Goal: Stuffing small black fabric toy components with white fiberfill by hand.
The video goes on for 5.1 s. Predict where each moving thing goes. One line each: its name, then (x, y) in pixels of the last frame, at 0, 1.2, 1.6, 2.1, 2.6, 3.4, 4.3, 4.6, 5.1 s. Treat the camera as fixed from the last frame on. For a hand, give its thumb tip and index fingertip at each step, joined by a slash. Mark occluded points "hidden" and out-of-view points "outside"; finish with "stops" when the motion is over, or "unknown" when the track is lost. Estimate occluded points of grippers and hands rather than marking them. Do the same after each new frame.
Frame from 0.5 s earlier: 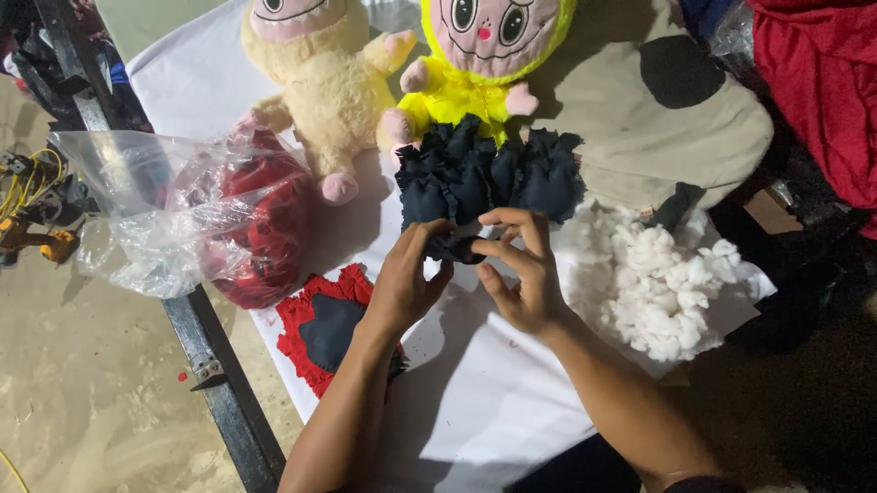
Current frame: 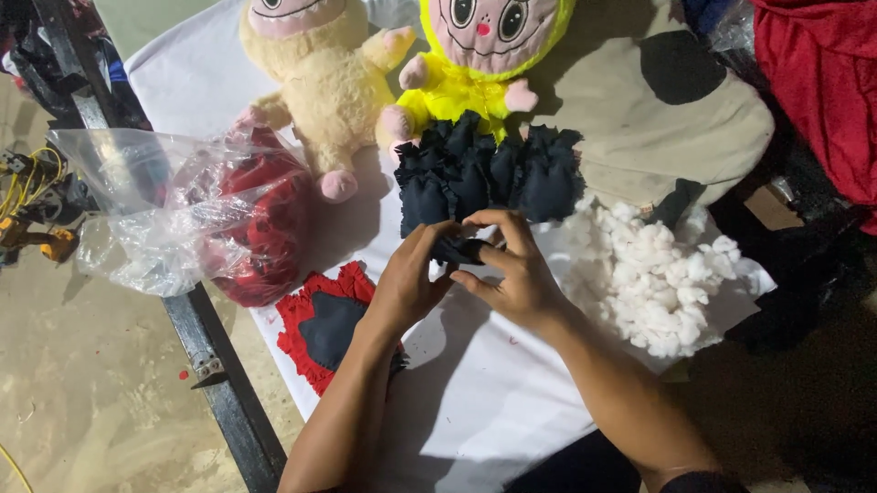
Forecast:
small black stuffed fabric piece: (459, 251) (470, 258) (460, 254) (465, 263) (459, 256) (463, 256) (474, 240) stops
left hand: (459, 270)/(464, 224) (439, 240)/(441, 246) (420, 232)/(428, 233) (428, 236)/(438, 239) (419, 233)/(428, 233) (423, 237)/(431, 236) (432, 238)/(433, 206) (443, 244)/(458, 224) (444, 246)/(454, 220)
right hand: (453, 271)/(472, 262) (456, 267)/(473, 282) (447, 270)/(480, 282) (458, 286)/(480, 308) (454, 276)/(476, 294) (460, 272)/(469, 287) (461, 247)/(477, 268) (469, 258)/(481, 276) (459, 249)/(476, 273)

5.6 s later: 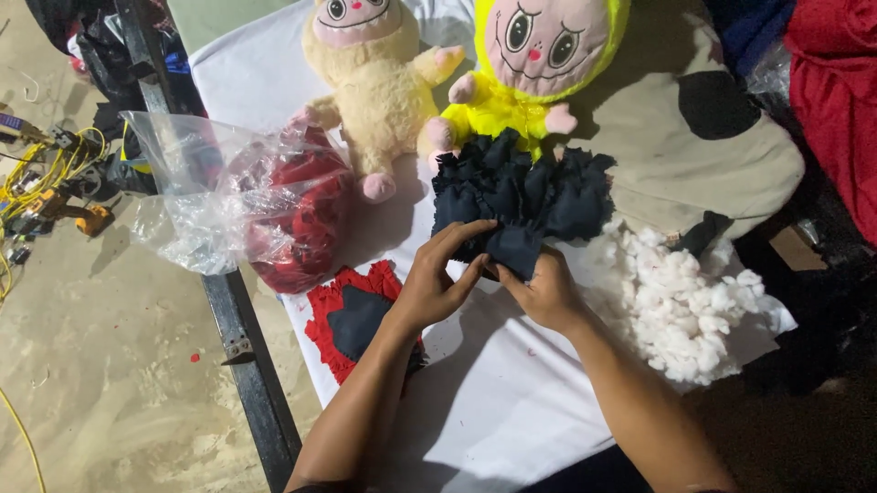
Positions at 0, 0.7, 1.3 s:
left hand: (487, 256)/(495, 224) (478, 257)/(483, 210) (484, 259)/(485, 215)

